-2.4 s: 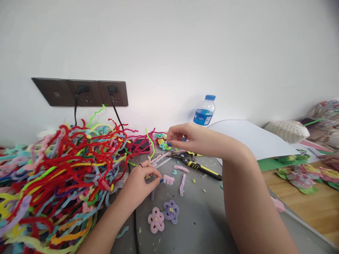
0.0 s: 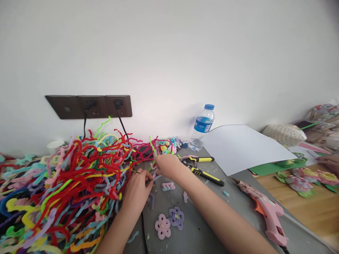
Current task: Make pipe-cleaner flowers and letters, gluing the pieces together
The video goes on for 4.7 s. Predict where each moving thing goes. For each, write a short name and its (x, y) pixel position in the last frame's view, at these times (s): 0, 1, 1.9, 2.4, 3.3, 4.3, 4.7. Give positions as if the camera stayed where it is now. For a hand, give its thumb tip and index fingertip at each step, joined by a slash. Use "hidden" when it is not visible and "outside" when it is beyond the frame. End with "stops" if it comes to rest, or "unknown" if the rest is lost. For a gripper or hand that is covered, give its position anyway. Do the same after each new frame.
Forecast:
pink pipe-cleaner letter E: (168, 186) (168, 186) (168, 186) (164, 175) (162, 165) (169, 171) (169, 171)
short pink pipe-cleaner piece: (162, 169) (162, 169) (162, 169) (170, 154) (169, 173) (175, 178) (174, 179)
left hand: (147, 181)/(151, 181) (148, 180)/(150, 180) (158, 188)/(162, 191) (153, 179)/(158, 182) (150, 172)/(154, 176) (159, 175)/(163, 181) (159, 176)/(162, 181)
right hand: (160, 171)/(158, 167) (163, 173)/(160, 174) (179, 156)/(172, 155) (179, 151)/(173, 153) (173, 167)/(173, 167) (179, 171)/(181, 162) (179, 172)/(180, 163)

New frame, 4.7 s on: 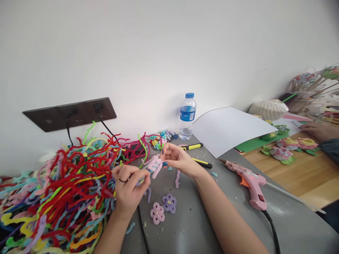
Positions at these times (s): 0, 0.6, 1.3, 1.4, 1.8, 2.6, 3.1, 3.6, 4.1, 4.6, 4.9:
pink pipe-cleaner letter E: (153, 164) (153, 164) (153, 164) (152, 164) (151, 163) (153, 162) (155, 162) (155, 163) (159, 169) (161, 171) (161, 171)
short pink pipe-cleaner piece: (157, 170) (157, 169) (158, 169) (158, 169) (166, 174) (164, 177) stops
short pink pipe-cleaner piece: hidden hidden hidden hidden hidden (176, 163) (168, 182) stops
left hand: (145, 170)/(149, 174) (145, 170)/(148, 175) (144, 170)/(148, 174) (144, 170)/(148, 174) (143, 169)/(147, 173) (145, 169)/(148, 175) (146, 169)/(150, 174) (146, 169)/(149, 174) (150, 172)/(154, 176) (151, 175)/(154, 179) (149, 175)/(152, 178)
right hand: (163, 163)/(165, 155) (163, 163)/(166, 155) (163, 162)/(165, 156) (163, 163)/(165, 157) (170, 169)/(168, 170) (184, 161)/(181, 163) (171, 178)/(169, 182) (172, 171)/(168, 174) (173, 173)/(172, 176) (175, 173)/(172, 179) (177, 171)/(173, 173)

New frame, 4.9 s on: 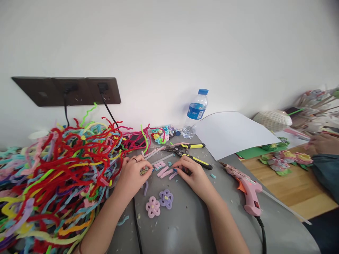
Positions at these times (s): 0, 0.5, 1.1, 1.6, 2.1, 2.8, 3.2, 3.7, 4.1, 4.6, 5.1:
wavy lilac-pink pipe-cleaner piece: (173, 175) (173, 183) (166, 181) (167, 178) (166, 179) (160, 184) (167, 182) (155, 167) (159, 167) (178, 193) (183, 190)
left hand: (147, 167)/(150, 171) (153, 170)/(155, 174) (147, 163)/(149, 167) (150, 166)/(151, 170) (167, 177)/(167, 178) (162, 170)/(158, 178) (168, 175)/(164, 179) (160, 165)/(155, 167) (163, 170)/(161, 167) (174, 193)/(176, 198) (174, 189)/(174, 195)
right hand: (177, 167)/(173, 169) (183, 178)/(180, 182) (168, 178)/(173, 184) (169, 175)/(173, 182) (164, 183)/(167, 168) (160, 187)/(162, 175) (167, 186)/(170, 173) (188, 171)/(185, 169) (229, 184)/(223, 180) (184, 181)/(182, 186) (190, 178)/(189, 185)

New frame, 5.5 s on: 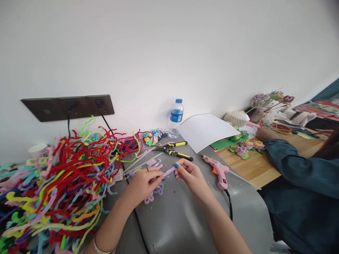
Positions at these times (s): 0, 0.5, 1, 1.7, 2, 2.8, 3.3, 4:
wavy lilac-pink pipe-cleaner piece: (168, 171) (167, 169) (163, 166) (151, 154) (150, 154) (149, 153) (155, 154) (147, 151)
short pink pipe-cleaner piece: (154, 167) (154, 167) (154, 167) (154, 167) (154, 167) (156, 167) (172, 155) (168, 156)
left hand: (160, 176)/(166, 178) (158, 172)/(164, 171) (152, 168)/(154, 170) (144, 162)/(144, 164) (142, 161)/(143, 163) (143, 161)/(143, 163) (148, 163)/(148, 166) (142, 159)/(139, 159)
right hand: (174, 164)/(174, 169) (173, 163)/(174, 169) (170, 160)/(169, 164) (162, 170)/(158, 171) (162, 165)/(158, 166) (163, 168)/(162, 169) (176, 158)/(176, 159) (171, 157)/(169, 156)

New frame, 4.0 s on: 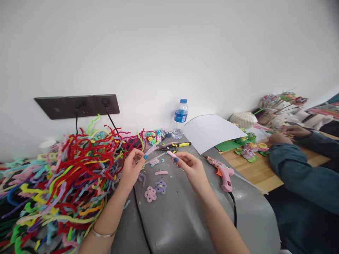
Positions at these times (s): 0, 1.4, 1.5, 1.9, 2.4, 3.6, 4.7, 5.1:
wavy lilac-pink pipe-cleaner piece: (151, 150) (149, 150) (148, 151) (156, 161) (159, 163) (153, 157) stops
short pink pipe-cleaner piece: (172, 155) (170, 165) (170, 163) (168, 163) (165, 161) (182, 171) stops
left hand: (146, 157)/(143, 158) (148, 157)/(142, 158) (149, 158)/(143, 158) (156, 164)/(149, 164) (161, 168)/(156, 162) (157, 166)/(153, 160) (157, 163)/(153, 161) (159, 164)/(154, 163)
right hand: (175, 157)/(173, 156) (175, 165)/(174, 167) (175, 164)/(174, 166) (174, 164)/(173, 166) (170, 163)/(168, 165) (177, 171)/(173, 176) (182, 175)/(174, 183) (173, 168)/(173, 171)

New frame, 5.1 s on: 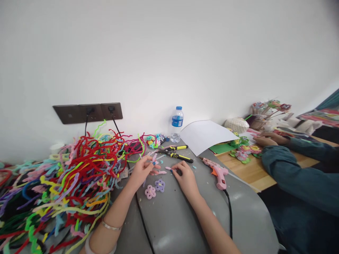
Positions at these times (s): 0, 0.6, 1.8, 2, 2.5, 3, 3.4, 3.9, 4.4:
pink hot glue gun: (218, 171) (218, 171) (218, 171) (218, 171) (218, 171) (226, 173) (210, 166) (191, 169) (192, 170)
wavy lilac-pink pipe-cleaner piece: (154, 158) (166, 167) (169, 168) (170, 171) (166, 163) (161, 159) (163, 160) stops
left hand: (158, 162)/(154, 162) (169, 172)/(168, 170) (169, 173)/(166, 174) (171, 178)/(166, 181) (164, 170)/(161, 170) (161, 166)/(158, 164) (162, 167)/(159, 167) stops
right hand: (171, 167)/(171, 170) (171, 164)/(172, 167) (172, 164)/(170, 169) (171, 166)/(172, 170) (208, 168)/(211, 174) (222, 177)/(228, 187) (207, 173)/(199, 178) (190, 177)/(184, 187) (190, 178)/(190, 192)

